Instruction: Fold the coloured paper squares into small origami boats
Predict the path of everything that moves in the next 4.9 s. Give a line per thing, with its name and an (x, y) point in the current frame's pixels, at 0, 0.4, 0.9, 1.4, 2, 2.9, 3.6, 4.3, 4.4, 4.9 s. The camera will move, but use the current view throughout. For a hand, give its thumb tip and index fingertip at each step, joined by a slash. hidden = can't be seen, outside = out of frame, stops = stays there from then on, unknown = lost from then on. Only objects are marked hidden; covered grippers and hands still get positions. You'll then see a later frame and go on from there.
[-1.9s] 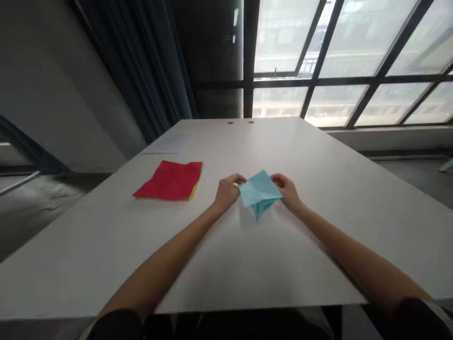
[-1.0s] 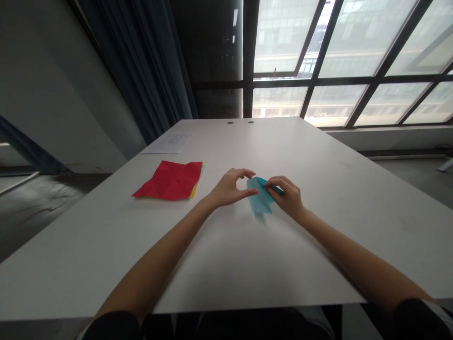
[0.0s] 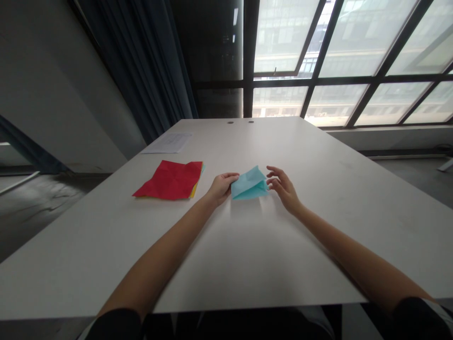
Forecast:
light blue origami paper: (250, 184) (248, 188) (256, 191) (252, 179) (261, 176) (249, 177) (258, 186) (251, 185) stops
left hand: (241, 178)/(240, 176) (241, 181)/(242, 180) (244, 184)/(244, 184) (238, 177)/(237, 175) (242, 176)/(245, 181) (241, 175)/(236, 169) (242, 172)/(243, 171) (246, 178)/(245, 174) (247, 179)/(245, 175) (253, 184)/(251, 178)
right hand: (272, 181)/(268, 169) (265, 188)/(262, 177) (272, 178)/(265, 177) (269, 182)/(270, 169) (260, 194)/(258, 183) (279, 184)/(271, 189) (272, 178)/(272, 170) (272, 177)/(272, 176) (271, 179)/(272, 177) (269, 185)/(267, 185)

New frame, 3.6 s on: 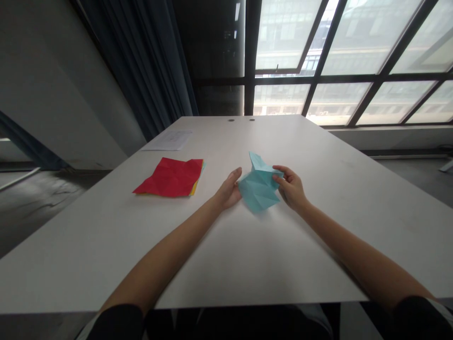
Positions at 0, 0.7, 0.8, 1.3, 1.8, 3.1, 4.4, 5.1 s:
light blue origami paper: (259, 184) (252, 183) (251, 182) (255, 181) (260, 185) (257, 190) (257, 194) (260, 194)
left hand: (243, 170)/(244, 169) (248, 176)/(246, 172) (249, 177)/(247, 173) (254, 182)/(253, 176) (256, 183)/(255, 180) (258, 179)/(245, 170) (255, 183)/(257, 179) (259, 184)/(258, 178)
right hand: (273, 176)/(274, 168) (274, 176)/(273, 174) (273, 177)/(273, 175) (270, 184)/(268, 183) stops

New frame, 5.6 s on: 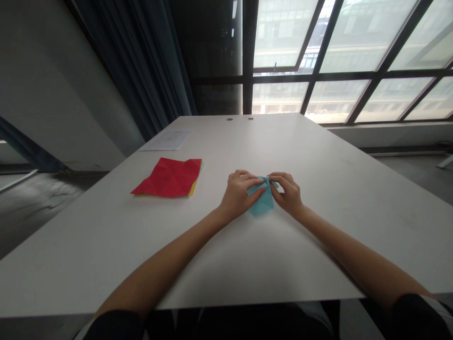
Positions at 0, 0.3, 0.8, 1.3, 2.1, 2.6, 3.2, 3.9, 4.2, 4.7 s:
light blue origami paper: (262, 195) (262, 197) (264, 194) (261, 196) (260, 195) (258, 192) (256, 193) (254, 192) (253, 194) (250, 190)
left hand: (265, 190)/(267, 182) (265, 191)/(267, 183) (264, 196)/(267, 187) (259, 182)/(259, 185) (261, 190)/(257, 193) (255, 184)/(252, 183) (258, 186)/(255, 186) (249, 183)/(247, 181) (252, 185)/(252, 178) (244, 175)/(245, 174)
right hand: (271, 183)/(266, 181) (272, 183)/(267, 181) (276, 181)/(272, 180) (267, 182)/(265, 179) (265, 181)/(264, 179) (266, 181)/(263, 182) (262, 186)/(262, 184) (266, 182)/(266, 174) (267, 184)/(268, 177) (281, 179)/(276, 169)

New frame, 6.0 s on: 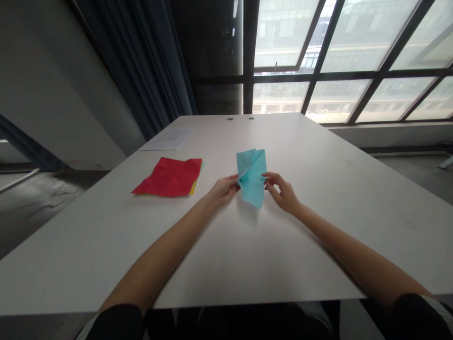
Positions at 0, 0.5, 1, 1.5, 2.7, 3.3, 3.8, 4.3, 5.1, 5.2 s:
light blue origami paper: (252, 176) (258, 176) (252, 175) (248, 178) (242, 175) (249, 174) (254, 175) (259, 188) (256, 182) (257, 181)
left hand: (241, 179)/(243, 175) (246, 182)/(247, 177) (247, 185)/(247, 180) (239, 178)/(238, 173) (254, 186)/(253, 182) (254, 186)/(252, 181) (254, 187)/(253, 177) (258, 192)/(256, 183) (246, 178)/(241, 179) (245, 179)/(241, 183)
right hand: (269, 185)/(263, 176) (261, 194)/(258, 181) (259, 198)/(257, 187) (260, 198)/(256, 188) (257, 197)/(252, 179) (261, 186)/(257, 184) (262, 182)/(263, 174) (265, 178)/(266, 178) (266, 182)/(266, 179) (269, 181)/(268, 177)

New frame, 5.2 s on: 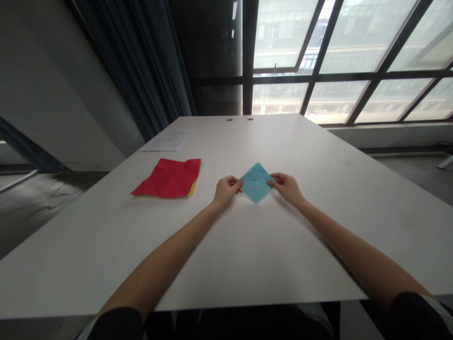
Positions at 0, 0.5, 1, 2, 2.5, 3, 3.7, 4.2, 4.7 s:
light blue origami paper: (256, 182) (254, 192) (252, 192) (254, 188) stops
left hand: (245, 180)/(240, 185) (249, 195)/(253, 191) (258, 207)/(253, 184) (248, 194)/(241, 182) (247, 195)/(244, 189) (250, 197)/(250, 194) (254, 199)/(251, 186) (255, 202)/(251, 189) (269, 217)/(260, 200)
right hand: (268, 182)/(268, 178) (263, 191)/(259, 189) (257, 201)/(255, 191) (265, 190)/(264, 182) (267, 191)/(265, 189) (262, 194)/(260, 191) (258, 197)/(257, 191) (260, 195)/(264, 192) (250, 182)/(251, 171)

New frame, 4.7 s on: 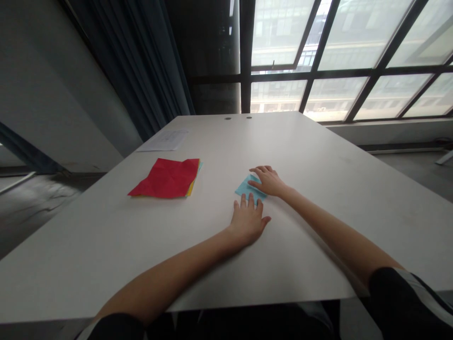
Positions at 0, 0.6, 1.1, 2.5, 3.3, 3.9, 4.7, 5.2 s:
right hand: (249, 182)/(250, 170) (230, 190)/(229, 170) (234, 174)/(235, 159) (263, 164)/(262, 160) (250, 182)/(250, 173) (249, 183)/(249, 174) (255, 186)/(248, 188) (248, 186)/(247, 187)

